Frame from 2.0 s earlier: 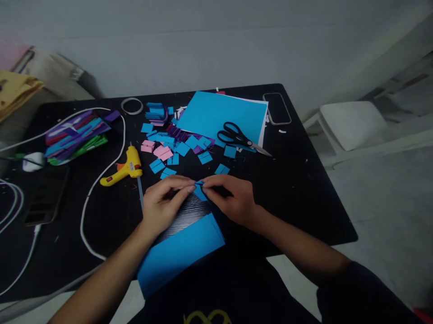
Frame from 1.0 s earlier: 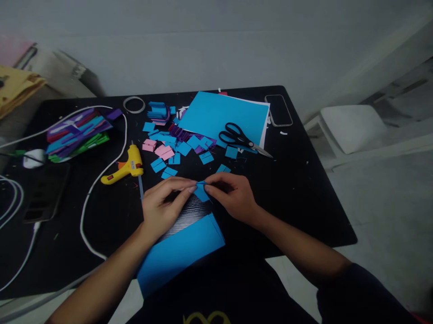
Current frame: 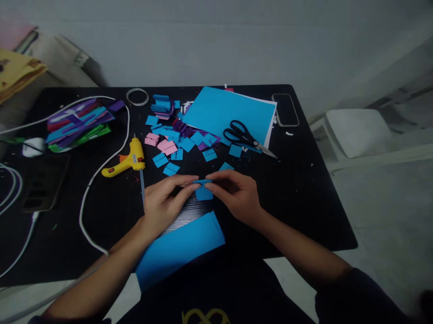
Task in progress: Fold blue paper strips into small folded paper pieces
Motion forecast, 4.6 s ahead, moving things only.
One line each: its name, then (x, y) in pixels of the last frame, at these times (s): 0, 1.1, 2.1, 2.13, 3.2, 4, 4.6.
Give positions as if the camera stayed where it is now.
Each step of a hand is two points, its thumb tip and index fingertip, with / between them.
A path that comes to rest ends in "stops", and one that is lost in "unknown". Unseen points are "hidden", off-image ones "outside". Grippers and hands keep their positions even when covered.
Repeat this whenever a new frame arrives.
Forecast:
small blue paper strip: (203, 189) (205, 193) (203, 193) (203, 193) (202, 192) (205, 180) (202, 179)
right hand: (205, 187)/(206, 179) (207, 182)/(206, 183) (207, 183)/(204, 180) (207, 184)/(204, 180) (204, 185)/(203, 179) (203, 185)/(206, 176) (207, 176)/(209, 175)

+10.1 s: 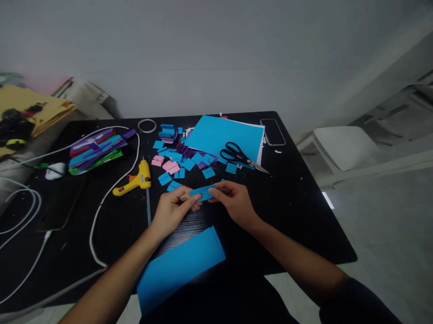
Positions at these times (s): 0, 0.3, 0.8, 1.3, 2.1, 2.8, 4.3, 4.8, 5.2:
small blue paper strip: (204, 193) (205, 190) (204, 190) (201, 190) (205, 193) (203, 194) (196, 193) stops
left hand: (200, 195)/(198, 200) (199, 200)/(197, 178) (202, 200)/(198, 184) (203, 200)/(198, 187) (198, 194)/(200, 193) (201, 200)/(199, 185) (194, 188)/(186, 190) (199, 194)/(189, 191) (198, 200)/(195, 182)
right hand: (208, 190)/(209, 190) (212, 185)/(209, 182) (204, 198)/(205, 183) (216, 187)/(214, 184) (235, 167)/(225, 173) (207, 198)/(201, 190) (201, 209)/(201, 185) (210, 195)/(212, 195) (210, 193)/(210, 188)

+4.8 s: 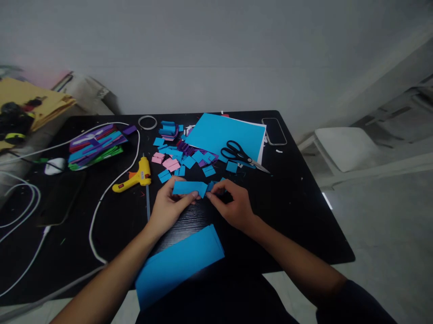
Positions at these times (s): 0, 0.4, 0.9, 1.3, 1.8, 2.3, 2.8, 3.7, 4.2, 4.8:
small blue paper strip: (195, 189) (195, 192) (200, 190) (199, 191) (195, 195) (200, 203) (197, 209) (198, 212) (201, 223) (205, 213)
left hand: (199, 192)/(189, 189) (198, 197)/(195, 180) (198, 198)/(201, 186) (197, 196)/(202, 188) (198, 199)/(201, 190) (189, 207)/(200, 190) (199, 196)/(198, 200) (197, 196)/(197, 200) (197, 210)/(208, 203) (196, 209)/(202, 203)
right hand: (210, 193)/(212, 193) (210, 192)/(210, 186) (213, 189)/(209, 177) (211, 191)/(208, 180) (210, 193)/(205, 189) (212, 194)/(205, 187) (208, 201)/(198, 195) (207, 200)/(201, 193) (202, 207)/(201, 198) (204, 206)/(200, 199)

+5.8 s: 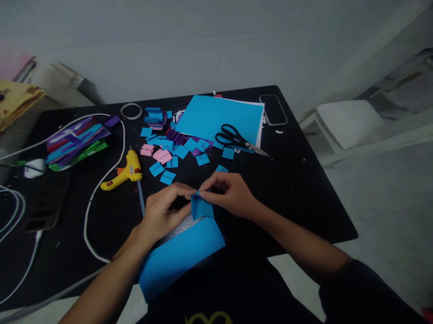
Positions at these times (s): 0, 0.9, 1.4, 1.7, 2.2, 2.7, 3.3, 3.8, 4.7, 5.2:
small blue paper strip: (201, 205) (205, 205) (203, 201) (203, 203) (207, 197) (202, 211) (197, 218) (197, 216) (199, 211) (195, 210)
left hand: (194, 201)/(195, 195) (195, 202)/(198, 195) (193, 199)/(195, 192) (193, 199)/(194, 191) (193, 201)/(193, 194) (193, 199)/(188, 203) (194, 203)/(194, 201) (196, 205)/(198, 202) (191, 201)/(194, 197) (192, 196)/(192, 195)
right hand: (198, 196)/(201, 192) (203, 194)/(202, 190) (210, 191)/(200, 190) (206, 204)/(200, 203) (207, 199)/(214, 193) (203, 205)/(206, 203) (203, 206)/(203, 209) (204, 209)/(197, 204) (198, 196)/(197, 192) (198, 194)/(197, 193)

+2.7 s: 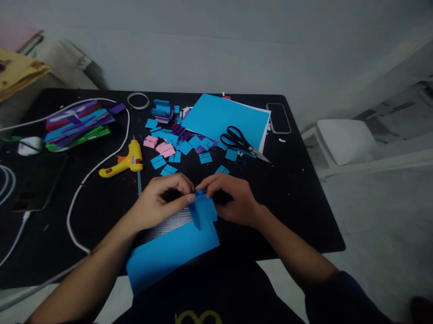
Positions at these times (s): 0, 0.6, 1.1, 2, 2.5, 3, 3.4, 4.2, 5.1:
small blue paper strip: (202, 208) (197, 214) (196, 213) (199, 208) (196, 207) (193, 212) (194, 209) (194, 211) (193, 213)
left hand: (195, 195)/(190, 199) (195, 200)/(195, 198) (197, 201)/(199, 199) (192, 198)/(196, 193) (193, 193)/(194, 191) (198, 196)/(195, 192) (194, 197)/(194, 197) (192, 201)/(192, 205) (195, 204)/(194, 207)
right hand: (204, 202)/(208, 201) (204, 204)/(204, 206) (203, 206)/(198, 201) (200, 193)/(199, 189) (200, 191)/(199, 191) (205, 202)/(194, 196) (202, 205)/(198, 196) (198, 207)/(197, 198) (198, 208)/(196, 199)

